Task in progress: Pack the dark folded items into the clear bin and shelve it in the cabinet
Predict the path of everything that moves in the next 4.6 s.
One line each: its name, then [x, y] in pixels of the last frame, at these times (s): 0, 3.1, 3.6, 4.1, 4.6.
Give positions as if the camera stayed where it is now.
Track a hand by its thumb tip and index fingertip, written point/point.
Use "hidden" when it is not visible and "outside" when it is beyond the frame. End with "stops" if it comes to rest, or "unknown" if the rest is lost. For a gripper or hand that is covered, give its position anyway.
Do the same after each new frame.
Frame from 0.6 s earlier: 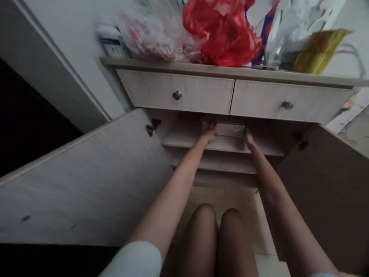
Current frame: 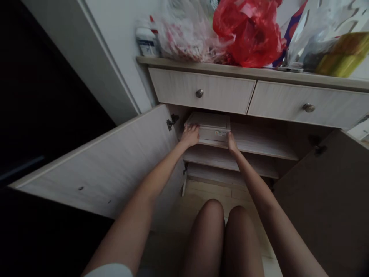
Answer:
white plastic drawer housing: [208, 128] [200, 125] stops
right hand: [227, 131]/[226, 130] [239, 125]/[243, 126] [243, 133]/[241, 128] [265, 124]/[272, 117] [266, 141]/[280, 134]

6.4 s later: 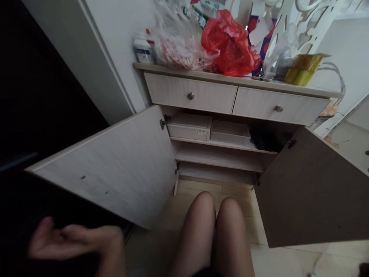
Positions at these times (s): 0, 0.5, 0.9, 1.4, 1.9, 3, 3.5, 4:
light wood cabinet door: [118, 165] [156, 159] [183, 154] [192, 149] stops
light wood cabinet door: [311, 189] [297, 186] [269, 164] [261, 158] [262, 153] [262, 156] stops

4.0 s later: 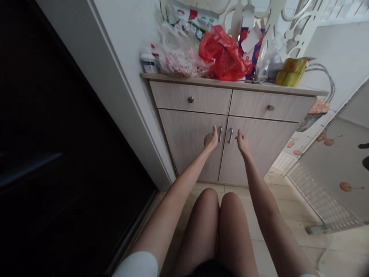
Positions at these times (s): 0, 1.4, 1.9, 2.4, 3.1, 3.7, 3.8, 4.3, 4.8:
clear plastic bin: [229, 132] [229, 132] [229, 132] [229, 132] [230, 133] [224, 182] [222, 187] [222, 190] [220, 187]
light wood cabinet door: [194, 147] [157, 163] [131, 162] stops
light wood cabinet door: [258, 152] [285, 173] [296, 176] [309, 179] stops
left hand: [216, 127]/[219, 139] [138, 174]/[139, 178] [109, 166]/[106, 172] [148, 163]/[142, 159] [216, 136]/[217, 138] [201, 196]/[204, 197] [200, 201]/[203, 202] [200, 206]/[204, 204] [198, 201]/[203, 199]
right hand: [236, 130]/[233, 137] [297, 193]/[294, 195] unknown

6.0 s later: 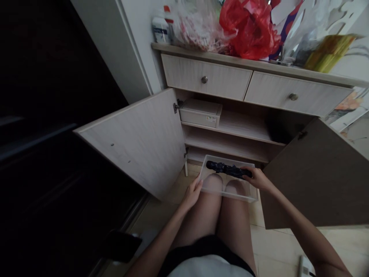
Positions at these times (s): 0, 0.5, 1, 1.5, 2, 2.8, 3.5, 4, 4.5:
plain navy folded umbrella: hidden hidden [275, 130] [263, 134] [236, 179] [228, 175] stops
dark plaid folded umbrella: hidden hidden hidden hidden hidden [282, 132] [276, 129] [248, 149] [228, 182]
right hand: [244, 177]/[239, 170] [243, 167]/[240, 161] [269, 136]/[273, 135] [269, 144]/[270, 143] [254, 183]/[248, 177] [250, 155]/[249, 152] [277, 137]/[279, 134] [265, 164]/[264, 159] [248, 187]/[242, 183]

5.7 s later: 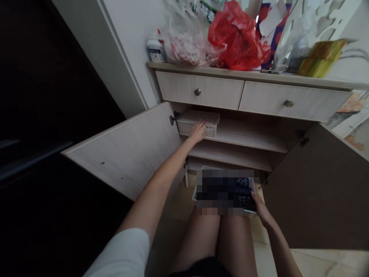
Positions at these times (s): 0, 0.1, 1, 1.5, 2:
white plastic drawer housing: [198, 123] [197, 123] [215, 131] [195, 154] [196, 160]
clear plastic bin: [225, 191] [225, 190] [228, 189] [263, 174] [254, 177]
blue patterned folded umbrella: [226, 179] [226, 179] [228, 178] [268, 164] [255, 167]
plain navy folded umbrella: [225, 189] [225, 188] [227, 187] [264, 171] [254, 175]
dark plaid folded umbrella: [225, 201] [225, 199] [228, 198] [260, 182] [252, 189]
left hand: [207, 133]/[206, 125] [209, 129]/[210, 122] [197, 126]/[198, 132] [171, 151]/[174, 156] [171, 159]/[174, 163]
right hand: [252, 190]/[245, 186] [253, 191]/[247, 185] [256, 194]/[250, 189] [289, 191]/[287, 185] [281, 190]/[276, 183]

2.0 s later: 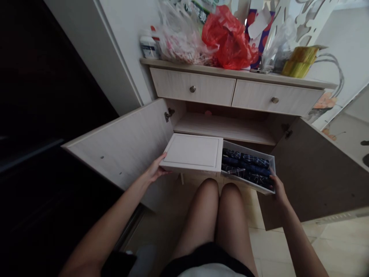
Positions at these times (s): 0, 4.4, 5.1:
white plastic drawer housing: [193, 154] [224, 117] hidden
light wood cabinet door: [127, 152] [149, 153] [193, 138]
light wood cabinet door: [310, 172] hidden [256, 145]
left hand: [168, 153]/[171, 157] [127, 172]/[133, 171] [217, 140]/[218, 140]

